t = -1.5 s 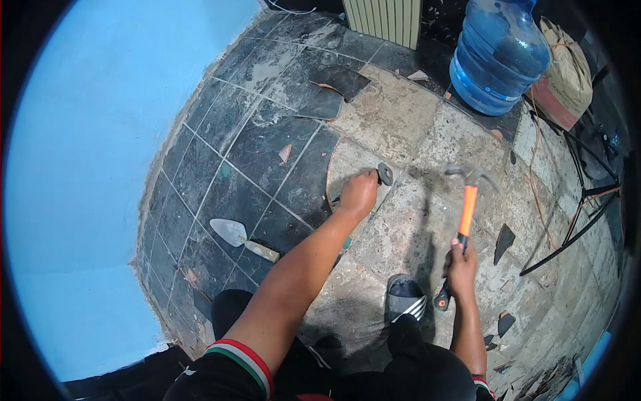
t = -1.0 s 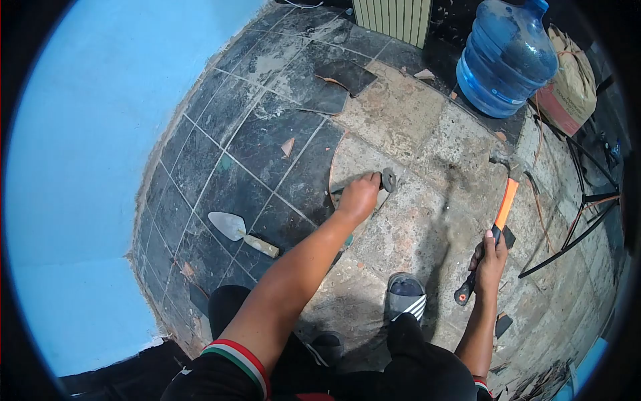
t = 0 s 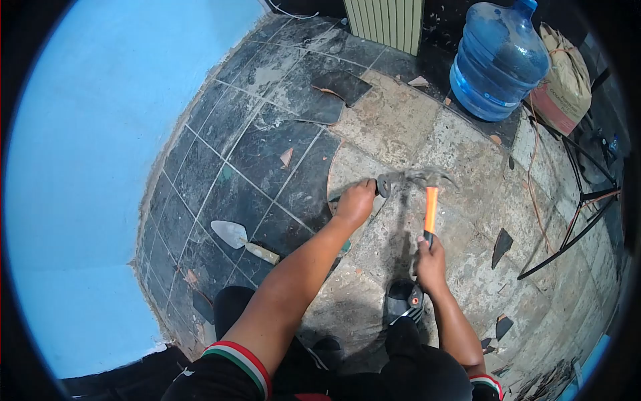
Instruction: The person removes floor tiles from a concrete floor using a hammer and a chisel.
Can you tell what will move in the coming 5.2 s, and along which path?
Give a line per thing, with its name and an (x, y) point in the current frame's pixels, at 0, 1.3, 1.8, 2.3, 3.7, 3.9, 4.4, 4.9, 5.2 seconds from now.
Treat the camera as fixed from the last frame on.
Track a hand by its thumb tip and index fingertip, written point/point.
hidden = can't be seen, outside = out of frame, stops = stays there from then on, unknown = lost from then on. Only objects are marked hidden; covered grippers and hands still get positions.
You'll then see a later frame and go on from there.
claw hammer with orange and black handle: (429, 231) (486, 220) (480, 211) (483, 219) (459, 232) (460, 230) (456, 239) (458, 235) (471, 232)
steel chisel with round hand guard: (362, 192) (369, 206) (356, 219) (367, 223) (351, 295) (367, 266) (365, 188) (358, 189) (359, 184)
left hand: (371, 194)/(370, 186) (380, 207)/(377, 200) (366, 224)/(366, 215) (378, 228)/(379, 218) (364, 300)/(368, 288) (379, 270)/(386, 253) (370, 197)/(376, 184) (366, 195)/(372, 182) (368, 190)/(372, 182)
right hand: (424, 237)/(421, 243) (475, 226)/(471, 237) (472, 219)/(471, 229) (480, 225)/(477, 238) (453, 235)/(453, 245) (453, 235)/(453, 245) (449, 244)/(447, 253) (453, 240)/(451, 244) (454, 233)/(458, 232)

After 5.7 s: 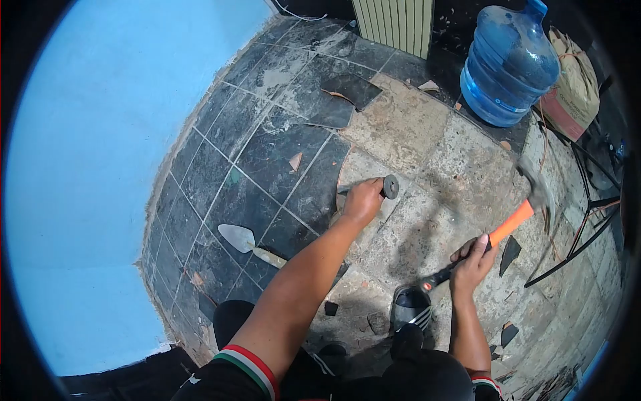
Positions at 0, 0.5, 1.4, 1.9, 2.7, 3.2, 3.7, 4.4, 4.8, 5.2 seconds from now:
claw hammer with orange and black handle: (493, 239) (450, 264) (469, 239) (445, 255) (459, 265) (474, 264) (435, 268) (467, 261) (437, 267) (434, 264)
steel chisel with round hand guard: (369, 189) (375, 206) (372, 198) (376, 204) (373, 216) (376, 211) (371, 211) (376, 211) stops
left hand: (379, 194)/(383, 186) (384, 210)/(387, 204) (385, 200)/(385, 193) (387, 207)/(390, 200) (383, 220)/(389, 211) (386, 214)/(388, 205) (383, 216)/(383, 210) (388, 214)/(391, 208) stops
right hand: (480, 236)/(473, 240) (441, 268)/(442, 272) (461, 240)/(459, 245) (435, 257)/(435, 260) (449, 264)/(447, 266) (464, 261)/(459, 268) (427, 273)/(427, 275) (458, 260)/(455, 265) (428, 270)/(427, 272) (427, 268)/(426, 270)

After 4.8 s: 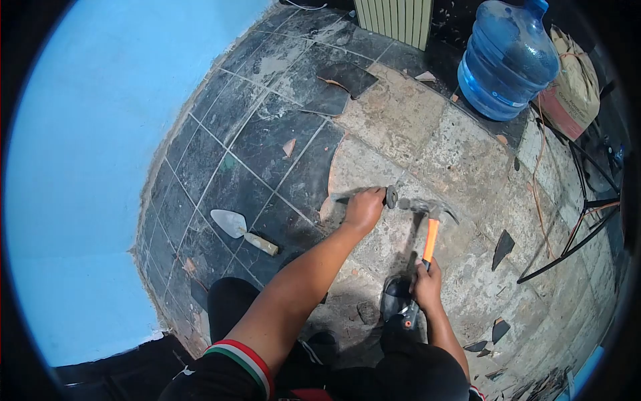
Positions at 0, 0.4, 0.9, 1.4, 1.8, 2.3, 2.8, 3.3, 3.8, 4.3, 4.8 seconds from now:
claw hammer with orange and black handle: (428, 257) (424, 253) (471, 220) (455, 179) (460, 192) (478, 229) (450, 216) (445, 226) (455, 222) (497, 211) (471, 211)
steel chisel with round hand guard: (369, 198) (368, 199) (403, 245) (344, 149) (345, 188) (368, 198) (307, 181) (278, 156) (290, 164) (420, 214) (371, 149)
large curved dark tile piece: hidden (318, 173) (318, 173) (318, 173) (318, 173) (318, 173) (318, 173) (318, 173) (324, 177) (471, 270) (471, 270)
left hand: (380, 203)/(382, 195) (379, 199)/(382, 195) (409, 254)/(417, 242) (350, 155)/(357, 140) (364, 180)/(366, 183) (380, 209)/(386, 197) (323, 169)/(321, 164) (283, 140)/(282, 139) (297, 143)/(297, 150) (429, 222)/(438, 205) (376, 158)/(388, 148)
right hand: (419, 259)/(418, 262) (417, 257)/(417, 259) (463, 221)/(463, 227) (449, 180)/(449, 188) (453, 193)/(453, 201) (471, 231)/(471, 240) (442, 223)/(446, 227) (436, 235)/(442, 239) (445, 227)/(450, 231) (487, 213)/(489, 222) (459, 215)/(464, 220)

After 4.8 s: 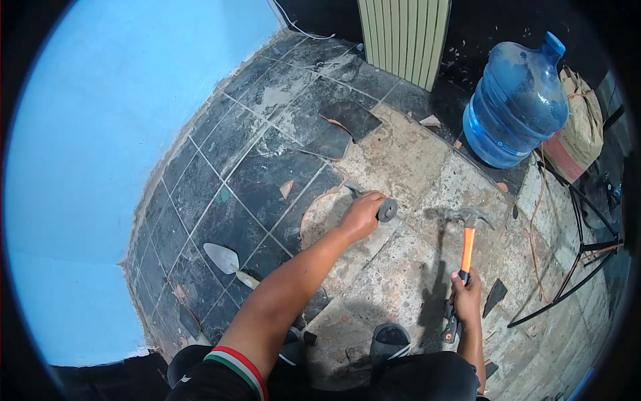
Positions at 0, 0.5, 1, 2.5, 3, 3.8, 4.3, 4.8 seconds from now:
claw hammer with orange and black handle: (466, 269) (472, 267) (468, 268) (450, 285) (566, 307) (463, 322) (382, 283) (429, 309)
steel chisel with round hand guard: (370, 203) (369, 200) (371, 201) (365, 195) (350, 206) (353, 209) (358, 199) (358, 199)
left hand: (375, 212)/(387, 202) (375, 208)/(387, 198) (377, 206)/(390, 198) (371, 204)/(381, 200) (355, 213)/(365, 212) (358, 216)/(365, 217) (363, 205)/(375, 200) (363, 204)/(374, 201)
right hand: (453, 273)/(457, 277) (462, 264)/(462, 265) (460, 265)/(456, 268) (438, 281)/(437, 288) (559, 289)/(546, 307) (457, 316)/(449, 322) (376, 276)/(368, 285) (424, 299)/(414, 301)

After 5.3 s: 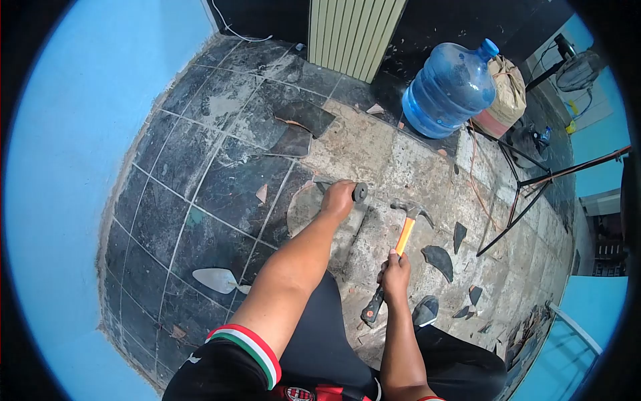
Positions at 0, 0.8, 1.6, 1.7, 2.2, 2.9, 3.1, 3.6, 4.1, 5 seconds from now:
claw hammer with orange and black handle: (398, 253) (440, 250) (406, 245) (392, 245) (435, 248) (400, 247) (375, 248) (382, 247) (406, 238) (360, 254)
left hand: (351, 192)/(357, 190) (351, 190)/(358, 188) (352, 192)/(359, 187) (352, 191)/(359, 187) (351, 191)/(360, 184) (354, 195)/(361, 191) (353, 192)/(359, 185) (354, 193)/(359, 186) (355, 207)/(359, 202) (357, 189)/(361, 187)
right hand: (393, 250)/(389, 257) (433, 242)/(425, 244) (400, 241)/(395, 246) (387, 241)/(384, 245) (424, 239)/(415, 242) (395, 242)/(391, 249) (373, 246)/(372, 250) (376, 241)/(378, 246) (403, 234)/(398, 239) (358, 250)/(353, 259)

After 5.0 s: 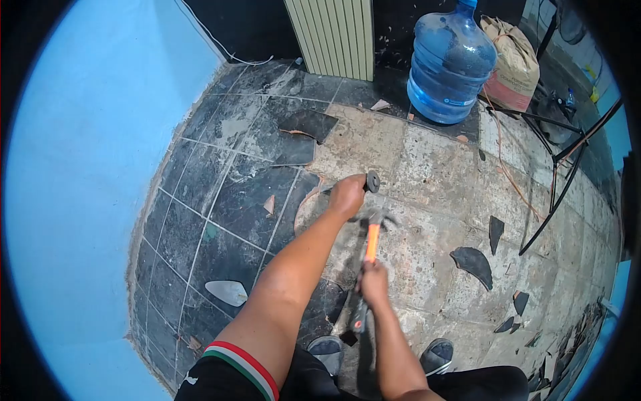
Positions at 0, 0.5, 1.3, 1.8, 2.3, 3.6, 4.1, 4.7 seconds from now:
claw hammer with orange and black handle: (370, 261) (415, 254) (373, 262) (397, 266) (410, 260) (395, 242) (377, 245) (395, 261)
steel chisel with round hand guard: (352, 186) (349, 194) (307, 198) (342, 214) (334, 194) (338, 189) (332, 193) (339, 228)
left hand: (359, 187)/(364, 184) (357, 197)/(363, 196) (320, 201)/(322, 201) (351, 220)/(359, 214) (340, 197)/(348, 190) (347, 189)/(352, 185) (341, 193)/(343, 193) (351, 231)/(355, 229)
right hand: (366, 257)/(362, 268) (413, 247)/(404, 258) (369, 255)/(366, 265) (393, 260)/(387, 270) (408, 253)/(401, 264) (389, 236)/(386, 248) (371, 241)/(370, 252) (391, 255)/(387, 266)

